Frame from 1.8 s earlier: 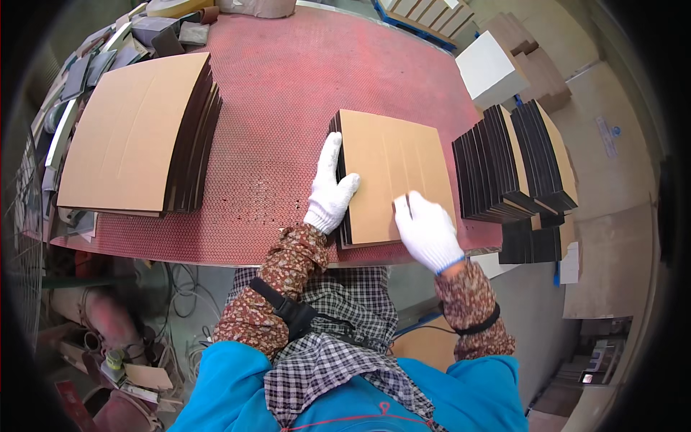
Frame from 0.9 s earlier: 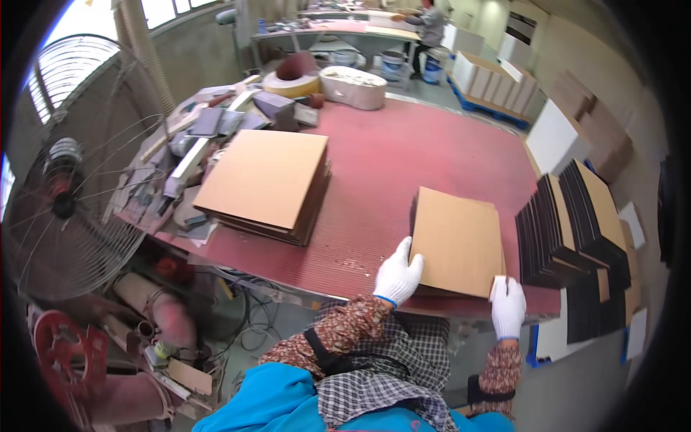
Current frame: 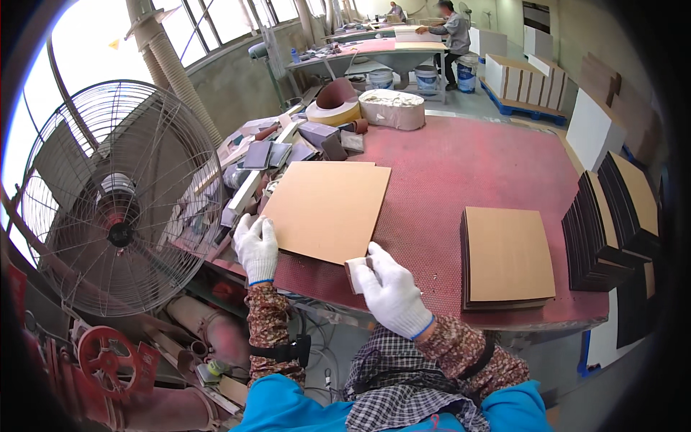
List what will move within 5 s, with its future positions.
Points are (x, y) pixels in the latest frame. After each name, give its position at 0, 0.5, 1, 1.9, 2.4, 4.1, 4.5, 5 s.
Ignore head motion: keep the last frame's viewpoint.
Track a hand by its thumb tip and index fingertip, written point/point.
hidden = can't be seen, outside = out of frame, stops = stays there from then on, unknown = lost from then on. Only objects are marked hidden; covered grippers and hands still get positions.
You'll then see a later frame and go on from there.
small folded sandpaper piece: (356, 271) (343, 258) (486, 284) (529, 248) (528, 240) (511, 290) (502, 224) (509, 267)
left hand: (265, 221)/(256, 216) (254, 217)/(255, 212) (273, 235)/(268, 220) unknown
right hand: (359, 261)/(361, 254) (343, 252)/(348, 247) (482, 287)/(485, 288) (529, 248)/(535, 253) (527, 245)/(532, 248) (508, 290)/(516, 294) (500, 225)/(507, 230) (507, 267)/(513, 273)

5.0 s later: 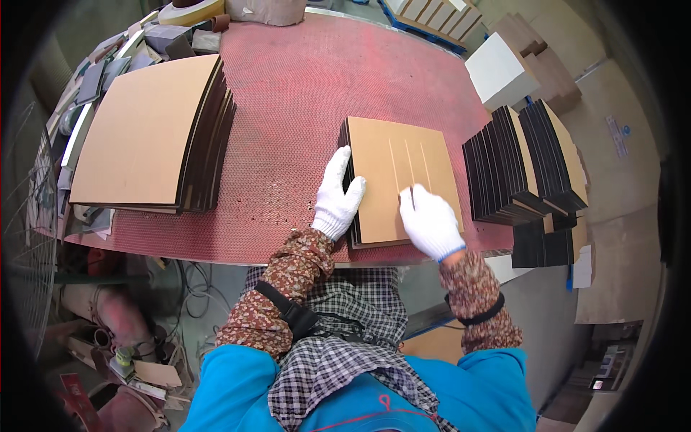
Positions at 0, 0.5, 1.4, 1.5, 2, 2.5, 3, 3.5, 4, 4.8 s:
small folded sandpaper piece: (406, 194) (454, 220) (262, 234) (224, 226) (174, 204) (424, 221) (434, 219) (419, 145) (432, 211) (405, 140)
tan grooved board with dark edges: (403, 178) (406, 181) (167, 150) (152, 141) (145, 126) (137, 130) stops
left hand: (361, 180)/(344, 150) (361, 204)/(343, 179) (95, 181)/(99, 189) (90, 183)/(86, 188) (78, 160)/(84, 159) (322, 200)/(311, 166) (355, 182)/(336, 151) unknown
right hand: (405, 195)/(411, 201) (456, 217)/(458, 221) (261, 224)/(256, 203) (221, 218)/(219, 198) (171, 201)/(177, 187) (424, 232)/(426, 218) (434, 219)/(438, 222) (419, 145)/(425, 152) (432, 212)/(438, 218) (405, 141)/(411, 147)

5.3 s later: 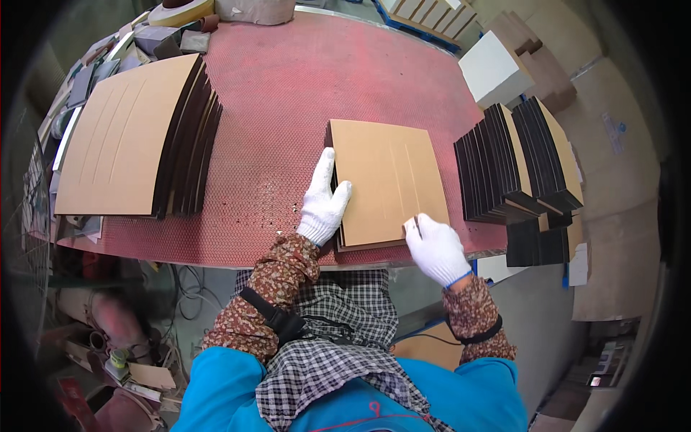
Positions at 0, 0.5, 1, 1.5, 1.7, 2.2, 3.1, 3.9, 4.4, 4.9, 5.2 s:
small folded sandpaper piece: (410, 224) (388, 183) (383, 144) (430, 218) (441, 216) (424, 234) (148, 235) (350, 213) (422, 222) (415, 177) (408, 142)
tan grooved board with dark edges: (389, 181) (389, 181) (389, 181) (390, 181) (392, 180) (377, 167) (116, 136) stops
left hand: (347, 185)/(328, 151) (347, 186)/(329, 153) (350, 184)/(331, 152) (342, 190)/(325, 163) (346, 211)/(332, 187) (315, 182)/(312, 169) (58, 195)/(61, 184) (204, 246)/(185, 208) (343, 173)/(320, 147) (343, 180)/(323, 151) (345, 181)/(325, 150)
right hand: (410, 222)/(419, 228) (386, 184)/(396, 189) (379, 149)/(386, 150) (429, 219)/(432, 223) (443, 213)/(444, 220) (430, 232)/(418, 227) (142, 236)/(147, 214) (350, 222)/(351, 206) (421, 224)/(427, 226) (415, 178)/(422, 185) (407, 143)/(414, 148)

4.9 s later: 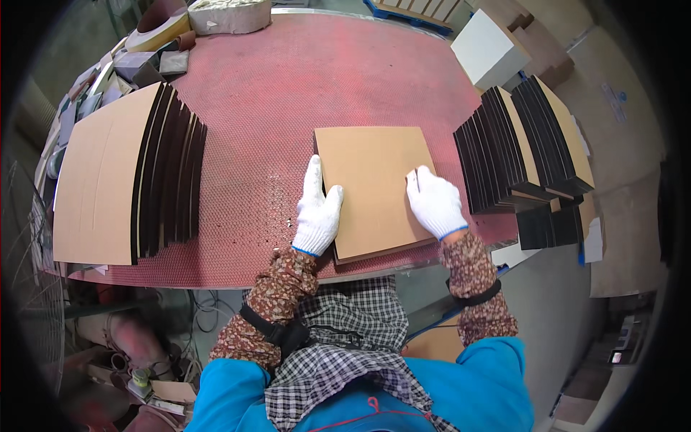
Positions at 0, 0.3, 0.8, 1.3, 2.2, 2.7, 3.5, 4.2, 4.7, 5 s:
small folded sandpaper piece: (412, 175) (402, 139) (422, 218) (399, 177) (396, 235) (370, 145) (418, 228) (416, 248) (211, 300) (146, 285)
tan grooved board with dark edges: (376, 190) (376, 190) (376, 190) (376, 190) (376, 190) (376, 190) (382, 185) (341, 184) (110, 202) (100, 178)
left hand: (336, 188)/(313, 159) (338, 188)/(315, 158) (336, 188)/(315, 159) (335, 192)/(317, 161) (338, 188)/(319, 159) (338, 191)/(319, 162) (336, 185)/(318, 161) (274, 211)/(258, 183) (70, 253)/(77, 240) (62, 231)/(60, 223)
right hand: (412, 177)/(421, 183) (401, 140)/(409, 144) (421, 217)/(430, 222) (395, 181)/(405, 185) (391, 240)/(402, 240) (369, 146)/(378, 150) (415, 233)/(423, 233) (421, 241)/(404, 241) (207, 298)/(200, 268) (141, 287)/(156, 286)

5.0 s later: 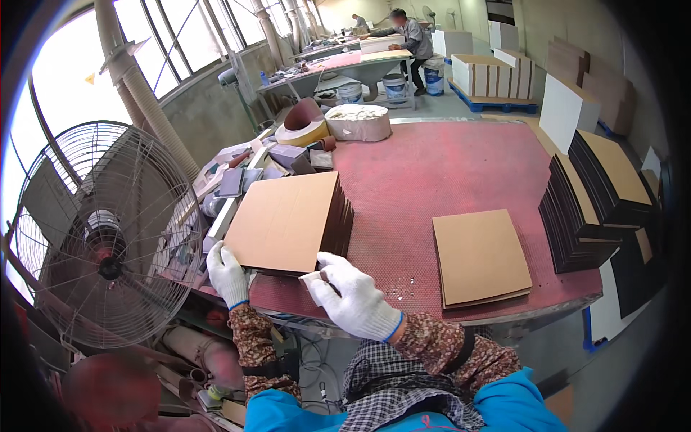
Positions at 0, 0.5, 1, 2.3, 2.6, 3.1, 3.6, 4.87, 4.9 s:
small folded sandpaper piece: (313, 282) (365, 280) (515, 285) (513, 283) (501, 283) (484, 222) (498, 289) (500, 289) (504, 286)
left hand: (223, 248)/(220, 243) (224, 263)/(210, 252) (456, 262)/(436, 242) (452, 266)/(433, 244) stops
right hand: (311, 280)/(318, 287) (366, 284)/(364, 277) (514, 291)/(518, 284) (512, 283)/(520, 288) (500, 282)/(509, 288) (484, 225)/(490, 228) (496, 288)/(506, 291) (498, 289)/(507, 293) (502, 288)/(511, 291)

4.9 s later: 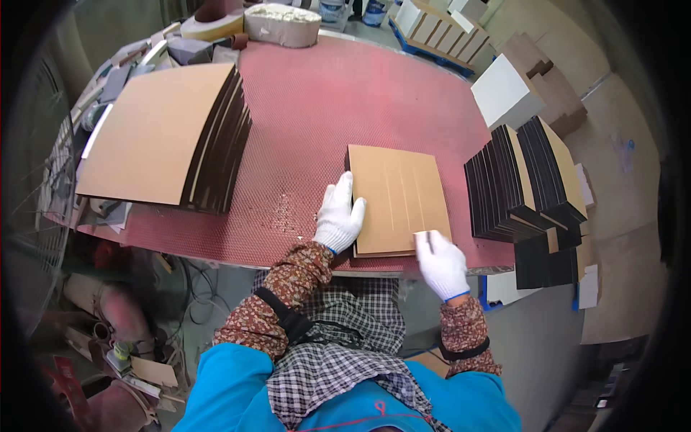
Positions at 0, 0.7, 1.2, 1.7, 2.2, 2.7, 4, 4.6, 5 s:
small folded sandpaper piece: (421, 238) (428, 262) (305, 226) (185, 205) (283, 197) (427, 241) (426, 244) (408, 192) (408, 194)
tan grooved board with dark edges: (398, 199) (384, 212) (190, 141) (156, 117) (147, 124) stops
left hand: (359, 201)/(346, 175) (334, 218)/(320, 197) (105, 161)/(112, 185) (77, 148)/(89, 158) (105, 222)/(104, 186) (366, 196)/(346, 169) (365, 202)/(346, 173) stops
right hand: (420, 240)/(427, 245) (431, 257)/(421, 257) (309, 218)/(306, 189) (181, 196)/(186, 172) (280, 210)/(285, 203) (429, 249)/(431, 240) (425, 244)/(432, 250) (407, 194)/(413, 199) (406, 198)/(413, 201)

